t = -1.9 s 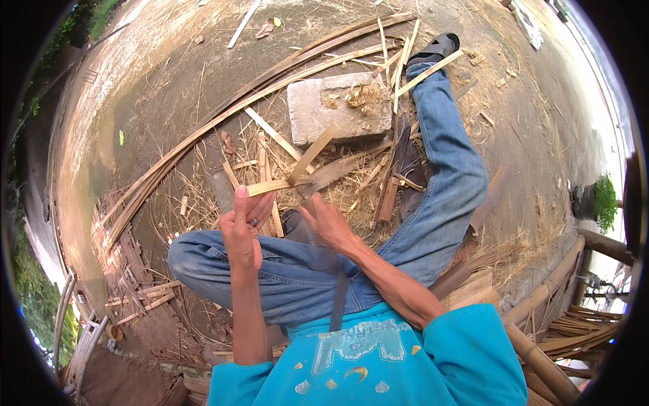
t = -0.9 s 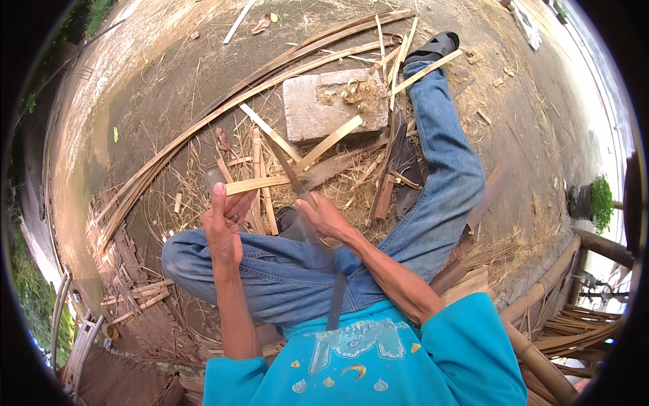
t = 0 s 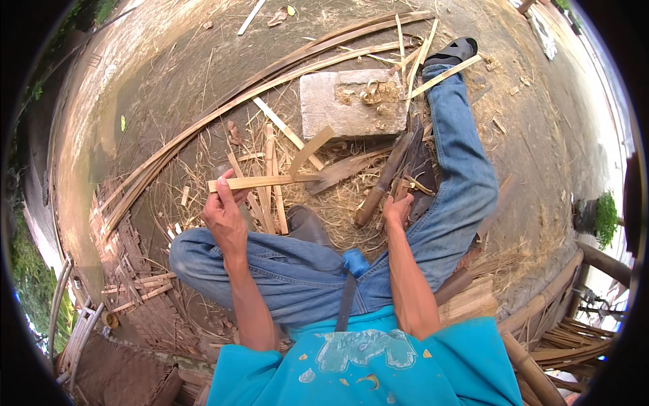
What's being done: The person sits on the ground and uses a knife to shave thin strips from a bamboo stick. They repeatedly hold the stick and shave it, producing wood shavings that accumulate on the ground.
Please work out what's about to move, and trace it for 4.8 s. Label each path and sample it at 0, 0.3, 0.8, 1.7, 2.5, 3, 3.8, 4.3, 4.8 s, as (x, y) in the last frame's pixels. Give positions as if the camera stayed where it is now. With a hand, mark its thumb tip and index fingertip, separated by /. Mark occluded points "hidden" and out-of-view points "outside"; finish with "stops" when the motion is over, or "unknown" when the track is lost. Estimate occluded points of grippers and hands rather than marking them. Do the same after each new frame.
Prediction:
pointed knife with wooden handle: (408, 170) (408, 172) (303, 192) (295, 194) (278, 190) (318, 200) (333, 203) (328, 199) (316, 216)
thin curved bamboo shaving: (309, 148) (314, 150) (320, 144) (316, 142) (333, 142) (346, 140) (349, 134) (363, 167) (354, 136)
left hand: (221, 180)/(233, 173) (225, 181)/(234, 171) (240, 182)/(240, 169) (238, 185)/(242, 172) (244, 184)/(244, 170) (242, 182)/(242, 169) (242, 183)/(246, 172) (240, 182)/(243, 170) (233, 182)/(233, 167)
right hand: (392, 198)/(409, 195) (390, 197)/(402, 193) (310, 227)/(320, 212) (307, 218)/(318, 220) (310, 214)/(322, 216) (320, 211)/(328, 218) (328, 220)/(338, 222) (329, 223)/(336, 234) (332, 236)/(343, 238)

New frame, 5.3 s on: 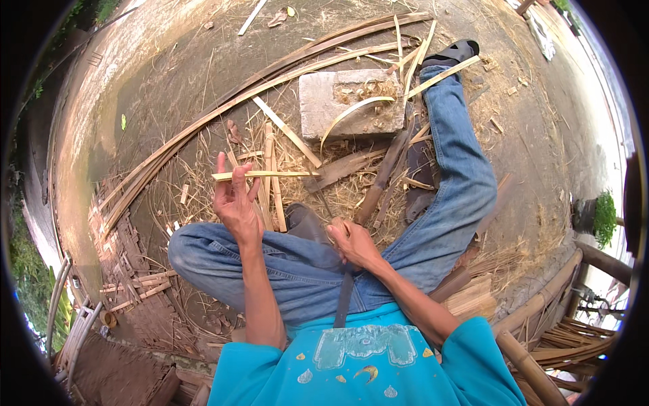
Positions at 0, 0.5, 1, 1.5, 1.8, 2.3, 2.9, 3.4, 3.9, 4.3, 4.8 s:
flat bamboo stick: (266, 174) (266, 173) (265, 174) (265, 173) (265, 173) (263, 173) (278, 185) (267, 177) (262, 176) (270, 157) (317, 114)
pointed knife with wooden handle: (328, 209) (300, 200) (331, 212) (301, 203) (321, 208) (320, 204) (323, 202) (289, 203) (320, 206) (339, 210) (365, 144)
left hand: (236, 171)/(224, 157) (242, 171)/(229, 158) (239, 169)/(228, 157) (235, 164)/(237, 166) (236, 164)/(239, 167) (232, 167)/(236, 172) (241, 169)/(242, 161) (235, 175)/(234, 168) (230, 174)/(231, 166) (270, 155)/(267, 146) (318, 161)/(325, 159)
right hand: (328, 226)/(336, 238) (321, 227)/(334, 233) (339, 224)/(352, 230) (315, 225)/(331, 241) (327, 221)/(339, 232) (326, 221)/(340, 232) (331, 224)/(341, 238) (308, 231)/(321, 240) (329, 220)/(338, 229) (335, 218)/(345, 227) (363, 176)/(370, 181)

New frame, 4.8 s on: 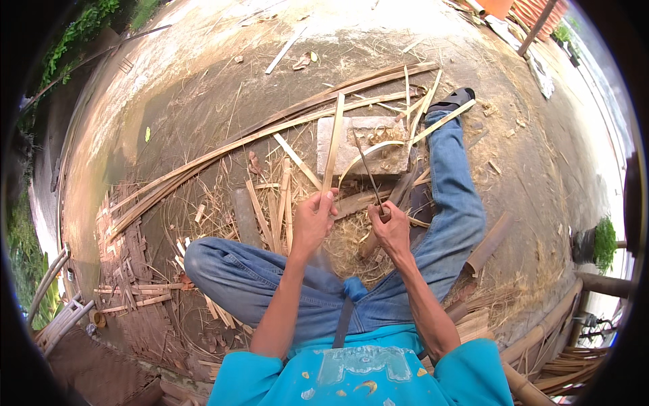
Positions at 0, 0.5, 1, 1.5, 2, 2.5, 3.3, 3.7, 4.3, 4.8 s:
flat bamboo stick: (333, 152) (345, 174) (330, 221) (340, 231) (329, 206) (330, 215) (280, 195) (281, 202) (284, 210) (283, 210)
pointed knife with wooden handle: (372, 183) (353, 194) (374, 166) (404, 139) (357, 206) (391, 161) (340, 206) (349, 199) (291, 220) (295, 224)
left hand: (331, 193)/(337, 193) (338, 223)/(344, 225) (330, 251)/(342, 250) (335, 272)/(347, 268) (334, 239)/(333, 231) (328, 261)/(323, 249) (299, 206)/(298, 200) (247, 181)/(248, 173) (262, 207)/(256, 197) (263, 207)/(259, 198)
right hand: (368, 210)/(375, 216) (371, 203)/(376, 197) (388, 188)/(391, 186) (411, 167)/(416, 168) (371, 223)/(377, 221) (398, 191)/(404, 190) (333, 233)/(334, 237) (346, 226)/(350, 224) (306, 251)/(314, 254) (316, 248)/(329, 258)

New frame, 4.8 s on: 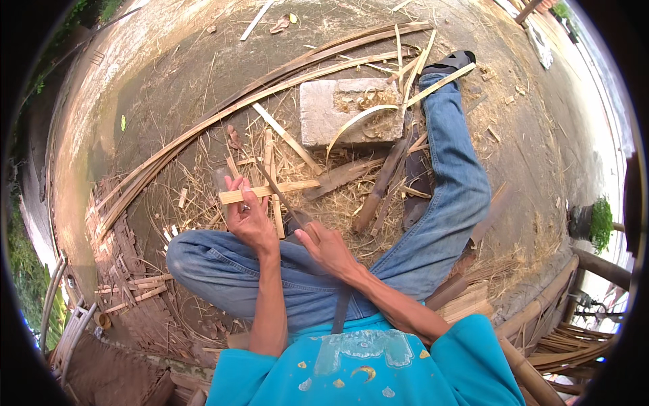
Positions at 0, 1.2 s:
pointed knife with wooden handle: (284, 201) (322, 214)
left hand: (245, 189)/(241, 179) (224, 145)/(225, 135)
right hand: (308, 226)/(323, 235) (331, 205)/(322, 207)

